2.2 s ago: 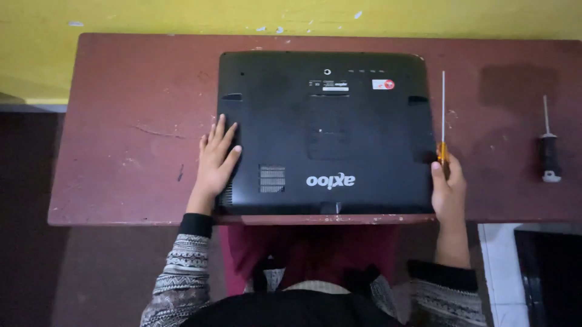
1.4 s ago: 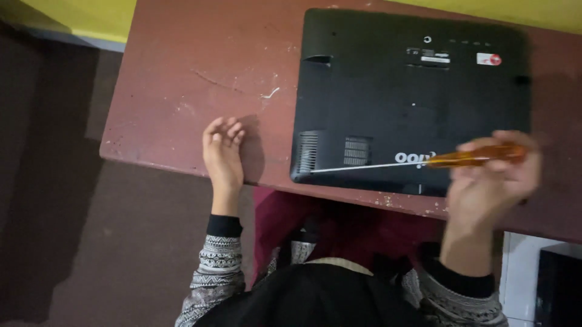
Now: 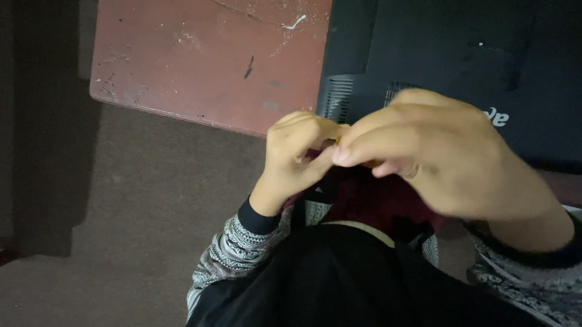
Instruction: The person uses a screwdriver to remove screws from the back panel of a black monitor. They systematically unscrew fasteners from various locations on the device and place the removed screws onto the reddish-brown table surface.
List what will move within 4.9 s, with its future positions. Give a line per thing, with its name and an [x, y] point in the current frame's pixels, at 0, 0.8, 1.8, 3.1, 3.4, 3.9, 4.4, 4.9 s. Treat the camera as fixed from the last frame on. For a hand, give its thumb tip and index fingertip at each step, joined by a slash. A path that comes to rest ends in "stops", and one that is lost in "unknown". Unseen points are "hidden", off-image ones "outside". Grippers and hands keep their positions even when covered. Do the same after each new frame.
orange-handled screwdriver: [339, 141] [349, 141] [352, 144] [357, 131] [393, 111] [389, 107] [336, 160] [365, 114]
left hand: [346, 137]/[341, 137] [336, 145]/[354, 129] [323, 137]/[326, 138] [332, 138]/[318, 129] [325, 144]/[315, 127] [325, 143]/[315, 125] [321, 139]/[320, 129] [333, 147]/[314, 129]
right hand: [370, 154]/[344, 156] [377, 152]/[351, 109] [319, 152]/[320, 101] [322, 132]/[323, 128] [335, 125]/[334, 123] [332, 123]/[334, 122] [314, 142]/[310, 140] [324, 131]/[322, 130]

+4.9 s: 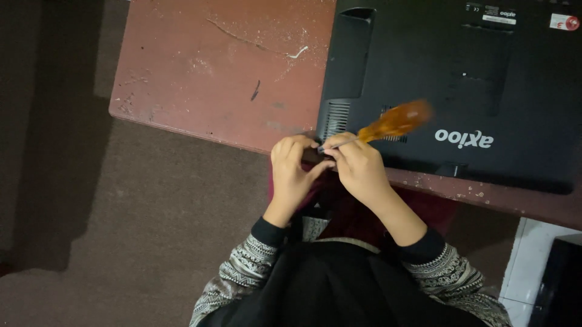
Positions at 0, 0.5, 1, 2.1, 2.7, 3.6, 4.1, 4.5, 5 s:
black Axioo monitor: [464, 75] [464, 75] [464, 75] [463, 89] [461, 110] stops
orange-handled screwdriver: [363, 135] [401, 129] [462, 118] [444, 104] [396, 120] [375, 117] [364, 112] [354, 131] [353, 126]
small black screw: [320, 150] [314, 156] hidden [249, 69] stops
left hand: [333, 165]/[316, 148] [320, 157]/[318, 155] [247, 71]/[250, 62] [362, 183]/[348, 134] [346, 194]/[339, 165] [343, 189]/[334, 161] [361, 111]/[393, 67] [391, 167]/[356, 80] [352, 129]/[364, 103]
right hand: [325, 150]/[323, 149] [326, 149]/[329, 149] [370, 103]/[370, 108] [371, 120]/[365, 126] [335, 128]/[335, 128] [328, 127]/[328, 130] [338, 130]/[323, 129] [330, 127]/[319, 124] [334, 134]/[324, 132]

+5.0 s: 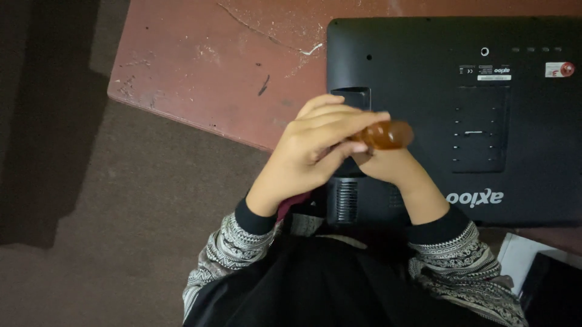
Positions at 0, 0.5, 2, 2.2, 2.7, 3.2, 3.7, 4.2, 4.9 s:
orange-handled screwdriver: [364, 136] [370, 124] [398, 120] [454, 106] [451, 110] [449, 102] [442, 102] [437, 99] [436, 99]
left hand: [366, 142]/[383, 119] [367, 145]/[367, 116] [330, 133]/[335, 129] [325, 133]/[325, 131] [303, 129]/[303, 128] [298, 182]/[298, 174] [269, 161]/[271, 158] [253, 65]/[257, 60] [241, 68]/[248, 38]
right hand: [341, 140]/[331, 137] [347, 131]/[356, 149] [347, 126]/[348, 127] [376, 112]/[376, 112] [376, 105]/[377, 106] [375, 100]/[375, 102] [373, 102]/[373, 104] [370, 105]/[370, 104] [365, 110]/[366, 107]

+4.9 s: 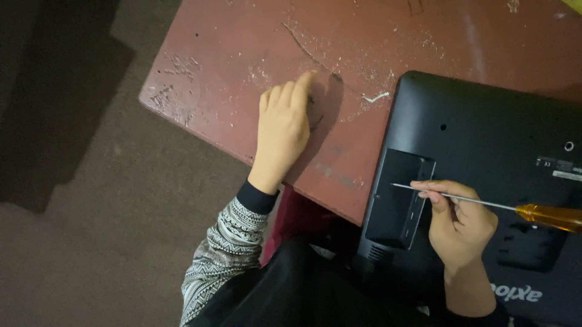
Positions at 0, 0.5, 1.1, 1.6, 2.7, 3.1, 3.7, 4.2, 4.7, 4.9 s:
black Axioo monitor: [527, 218] [527, 221] [525, 200] [525, 196] [543, 199] stops
orange-handled screwdriver: [520, 211] outside outside outside [423, 242] [422, 236] [398, 268] [403, 250] [391, 277] [379, 259]
left hand: [294, 105]/[310, 74] [498, 119]/[505, 75] [447, 140]/[442, 96] [435, 239]/[425, 189] [273, 214]/[267, 204] [346, 260]/[359, 241] [447, 304]/[413, 308] outside/[421, 260] outside/[420, 251] [386, 273]/[404, 270]
right hand: [428, 191]/[428, 185] [575, 305]/[553, 302] [581, 289]/[570, 283] outside [371, 232]/[376, 231] [375, 226]/[377, 228] [380, 239]/[381, 242] [382, 254]/[371, 231] [373, 256]/[365, 235] [366, 241]/[387, 217]

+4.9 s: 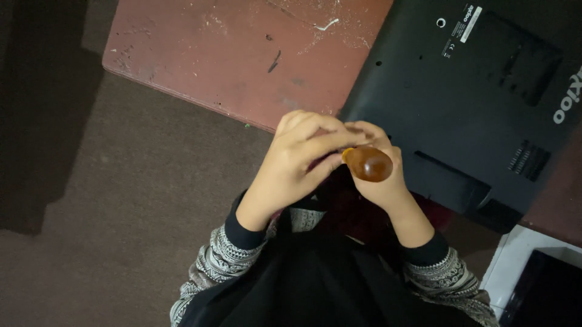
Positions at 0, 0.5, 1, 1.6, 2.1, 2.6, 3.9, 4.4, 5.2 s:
black Axioo monitor: [494, 71] [494, 71] [494, 71] [494, 71] [494, 71] [494, 71] [482, 85] [480, 98] [475, 98]
orange-handled screwdriver: [348, 156] [374, 151] [374, 157] [420, 143] [459, 150] [472, 139] outside outside [536, 216]
left hand: [349, 151]/[362, 138] [369, 169]/[367, 139] [367, 155]/[357, 151] [328, 158]/[325, 146] [301, 126]/[297, 127] [260, 44]/[258, 43] [392, 127]/[381, 82] [407, 215]/[367, 169] [370, 193]/[343, 160]
right hand: [339, 156]/[353, 125] [339, 152]/[346, 148] [344, 154]/[346, 144] [347, 143]/[352, 141] [362, 132]/[368, 132] [377, 121]/[380, 120] outside [562, 160]/[556, 166] [434, 169]/[427, 176]

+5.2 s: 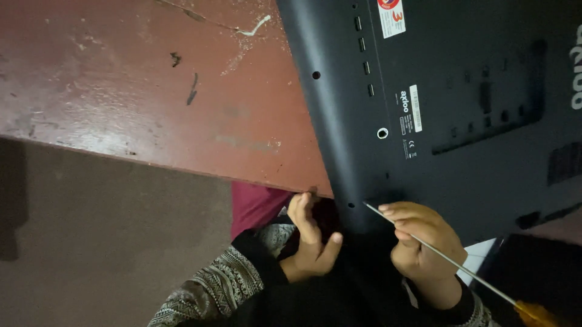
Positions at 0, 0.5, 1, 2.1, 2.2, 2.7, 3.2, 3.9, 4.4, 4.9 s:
orange-handled screwdriver: [520, 307] [431, 281] [407, 261] [385, 254] [388, 265] [385, 241] [385, 246] [508, 265] [539, 267] [513, 219]
left hand: [336, 232]/[303, 195] [333, 243]/[306, 197] outside/[479, 297] [388, 268]/[381, 272] [390, 270]/[377, 266] [388, 255]/[371, 258] [387, 259]/[373, 258] [335, 221]/[330, 214] [287, 163]/[278, 161] [156, 71]/[155, 58]
right hand: [403, 223]/[397, 227] [370, 216]/[362, 223] [401, 215]/[413, 191] [359, 225]/[362, 215] [360, 229]/[363, 214] [354, 215]/[359, 217] [367, 232]/[373, 206] [391, 229]/[389, 226] [401, 225]/[400, 217] [407, 197]/[405, 194]

